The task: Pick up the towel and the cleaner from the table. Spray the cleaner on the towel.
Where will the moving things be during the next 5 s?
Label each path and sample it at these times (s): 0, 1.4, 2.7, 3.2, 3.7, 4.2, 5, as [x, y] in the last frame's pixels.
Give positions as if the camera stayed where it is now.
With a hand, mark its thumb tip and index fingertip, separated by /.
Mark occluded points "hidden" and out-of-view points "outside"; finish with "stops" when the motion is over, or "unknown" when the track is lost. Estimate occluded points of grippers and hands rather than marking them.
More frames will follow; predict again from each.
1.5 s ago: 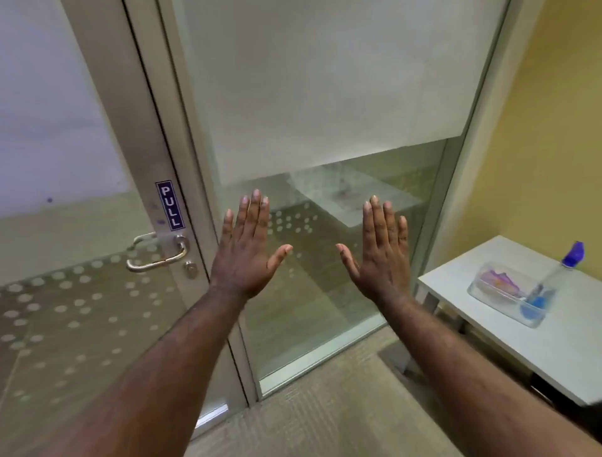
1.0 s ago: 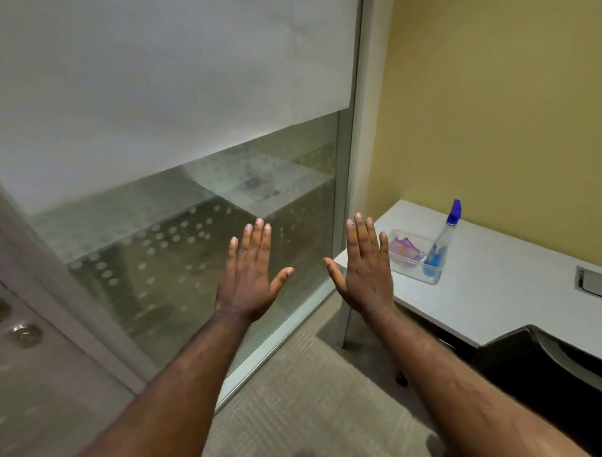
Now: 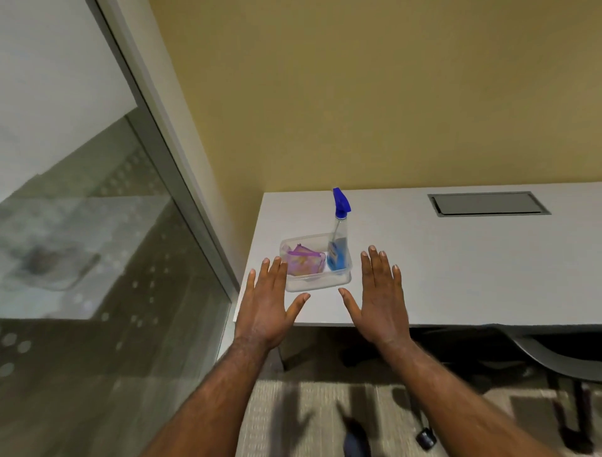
purple towel: [305, 261] [303, 259] [255, 199] [257, 200] [259, 196] [275, 186] [278, 213]
spray bottle with blue nozzle: [339, 236] [339, 235] [325, 245] [316, 277] [319, 271] [323, 216] [330, 240]
left hand: [307, 289]/[286, 255] [317, 266]/[298, 251] [242, 189]/[248, 193] [247, 192]/[254, 204] [246, 184]/[252, 192] [275, 191]/[265, 177] [280, 207]/[268, 209]
right hand: [342, 288]/[366, 250] [330, 229]/[342, 216] [299, 202]/[297, 202] [269, 224]/[274, 230] [281, 222]/[293, 232] [311, 189]/[320, 176] [320, 207]/[331, 200]

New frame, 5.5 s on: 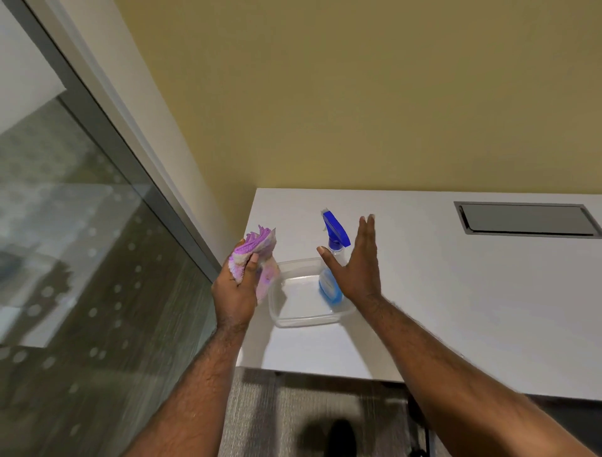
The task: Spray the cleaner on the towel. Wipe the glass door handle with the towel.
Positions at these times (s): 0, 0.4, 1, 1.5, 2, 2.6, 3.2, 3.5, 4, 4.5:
purple towel: [256, 258] [242, 317] outside outside hidden hidden hidden hidden hidden hidden
left hand: [253, 256]/[246, 249] [227, 313]/[235, 302] outside unknown
right hand: [322, 248]/[363, 220] [304, 312]/[326, 282] outside outside unknown

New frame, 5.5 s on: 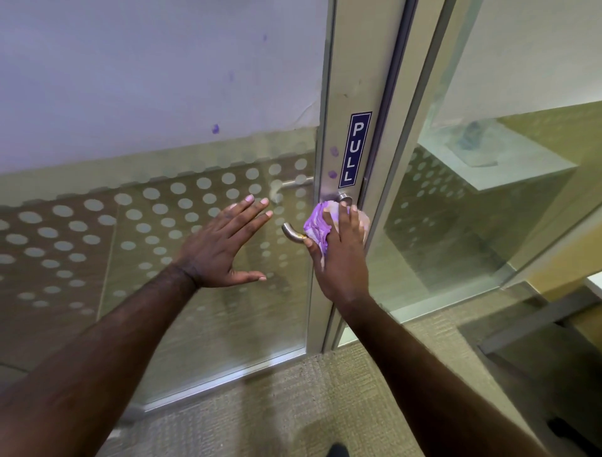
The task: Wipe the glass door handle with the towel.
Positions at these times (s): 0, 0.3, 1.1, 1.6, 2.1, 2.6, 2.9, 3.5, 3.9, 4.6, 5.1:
purple towel: [329, 226] [310, 234] [326, 230] [303, 235] [323, 230] [313, 238] [333, 230] [328, 217] [330, 216] [306, 237] [328, 231]
right hand: [309, 239]/[326, 211] [268, 249]/[300, 211] [313, 238]/[330, 214] [282, 253]/[302, 213] [300, 234]/[325, 211] [302, 256]/[315, 216] [323, 237]/[335, 208] [317, 217]/[354, 208] [315, 218]/[344, 203] [307, 248]/[291, 221] [325, 244]/[336, 212]

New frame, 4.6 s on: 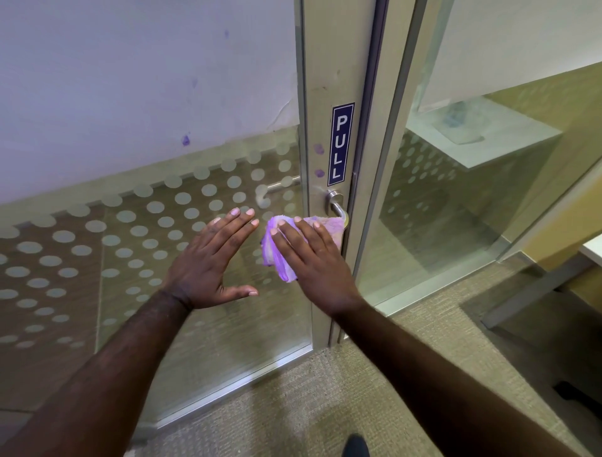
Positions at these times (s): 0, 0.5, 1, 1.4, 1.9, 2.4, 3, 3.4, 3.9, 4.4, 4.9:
purple towel: [299, 242] [322, 233] [296, 238] [315, 237] [326, 230] [335, 224] [299, 248] [276, 276] [286, 250] [292, 254] [324, 238]
left hand: [263, 283]/[252, 218] [263, 283]/[252, 218] [264, 283]/[253, 217] [263, 283]/[252, 218] [263, 283]/[253, 218] [262, 284]/[253, 217] [259, 285]/[253, 218] [255, 290]/[253, 221] stops
right hand: [301, 253]/[282, 227] [320, 247]/[327, 211] [285, 254]/[284, 220] [325, 248]/[318, 219] [307, 254]/[331, 208] [323, 236]/[349, 212] [303, 232]/[291, 238] [285, 270]/[276, 289] [287, 275]/[289, 227] [306, 267]/[284, 242] [332, 260]/[329, 220]

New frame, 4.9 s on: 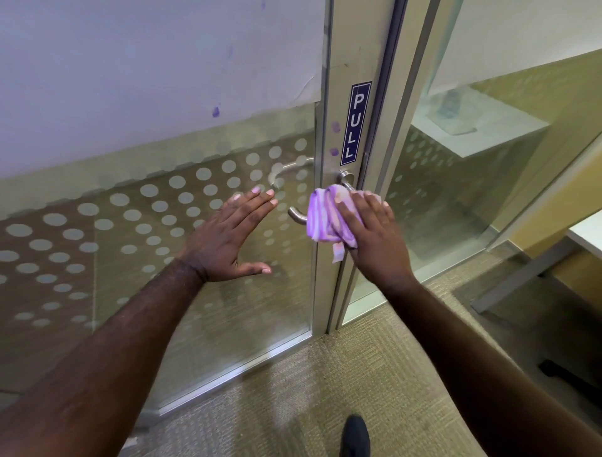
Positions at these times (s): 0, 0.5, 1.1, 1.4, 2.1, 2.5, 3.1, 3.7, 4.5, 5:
purple towel: [337, 216] [330, 210] [335, 213] [391, 196] [361, 191] [338, 201] [332, 214] [311, 216] [351, 163] [319, 143]
right hand: [344, 237]/[342, 198] [323, 229]/[324, 198] [344, 233]/[345, 202] [388, 221]/[405, 190] [354, 206]/[371, 183] [333, 209]/[326, 197] [334, 211]/[337, 191] [302, 229]/[292, 205] [351, 182]/[384, 149] [307, 166]/[333, 123]

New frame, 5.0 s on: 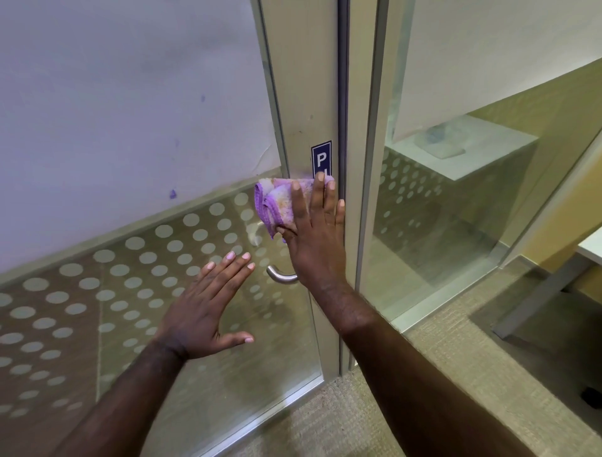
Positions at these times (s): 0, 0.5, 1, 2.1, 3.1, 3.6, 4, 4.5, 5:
purple towel: [289, 203] [287, 200] [287, 202] [288, 214] [274, 194] [283, 209] [290, 216] [286, 196] [266, 201]
right hand: [279, 225]/[300, 182] [273, 221]/[306, 176] [277, 219]/[310, 179] [273, 227]/[315, 206] [269, 216]/[285, 177] [269, 231]/[305, 201] [278, 229]/[300, 218] [275, 213]/[314, 188] [266, 220]/[291, 178]

